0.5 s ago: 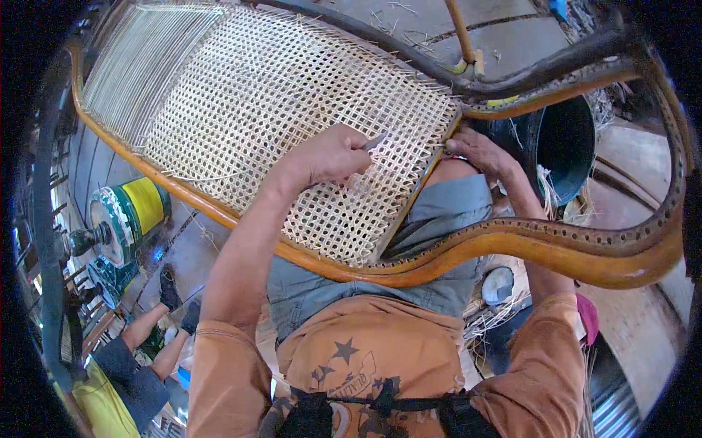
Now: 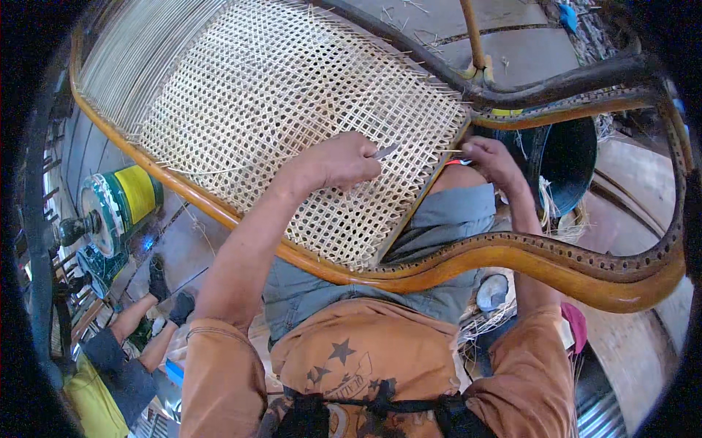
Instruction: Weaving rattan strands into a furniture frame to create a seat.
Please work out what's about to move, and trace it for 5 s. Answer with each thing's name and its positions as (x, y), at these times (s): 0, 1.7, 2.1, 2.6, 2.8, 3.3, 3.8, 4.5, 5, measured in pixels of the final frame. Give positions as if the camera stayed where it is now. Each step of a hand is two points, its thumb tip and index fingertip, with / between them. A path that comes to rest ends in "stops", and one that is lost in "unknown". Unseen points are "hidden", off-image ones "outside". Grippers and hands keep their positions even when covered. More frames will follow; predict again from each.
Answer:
small knife with black handle: (376, 155) (409, 120) (433, 136) (409, 152) (406, 149) (407, 149) (408, 152) (408, 151) (401, 149)
thin wooden stick with white tip: hidden hidden hidden hidden hidden (528, 198) (465, 149) (458, 150) (526, 178)
thin rattan strand: (451, 151) (458, 152) (462, 147) (472, 149) (471, 147) (451, 154) (452, 150) (450, 147) hidden
left hand: (371, 171)/(359, 179) (430, 136)/(418, 134) (444, 148)/(432, 149) (445, 148)/(439, 149) (444, 144)/(437, 148) (440, 148)/(433, 153) (441, 150)/(438, 152) (439, 149)/(436, 153) (438, 149)/(427, 158)
right hand: (465, 150)/(462, 153) (502, 169)/(498, 167) (536, 236)/(536, 231) (517, 206)/(517, 199) (514, 211)/(514, 206) (539, 209)/(536, 208) (484, 157)/(480, 157) (477, 161)/(475, 154) (532, 195)/(531, 189)

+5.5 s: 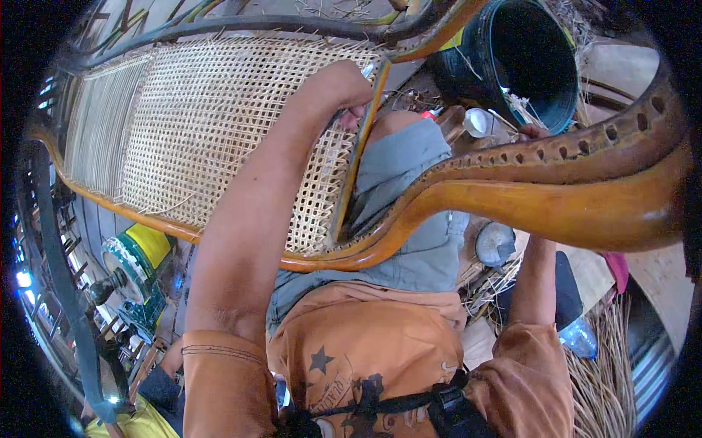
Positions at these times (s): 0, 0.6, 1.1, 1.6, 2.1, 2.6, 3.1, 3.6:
small knife with black handle: (339, 113) (303, 131) (298, 132) (302, 137) (274, 159) (193, 283) (294, 165) (284, 143)
thin wooden stick with white tip: (503, 120) (484, 118) hidden hidden hidden hidden hidden hidden
thin rattan strand: hidden hidden (372, 98) (374, 98) (408, 86) (191, 288) (232, 118) (311, 128)
left hand: (360, 101)/(358, 112) (304, 144)/(294, 141) (306, 141)/(298, 149) (307, 145)/(301, 152) (274, 173)/(264, 174) (198, 286)/(193, 274) (303, 137)/(311, 147) (277, 159)/(273, 164)
right hand: (520, 141)/(519, 130) (492, 116)/(488, 106) (378, 98)/(383, 95) (379, 99)/(386, 94) (432, 81)/(436, 71) (216, 274)/(212, 244) (197, 26)/(210, 36) (322, 126)/(331, 118)

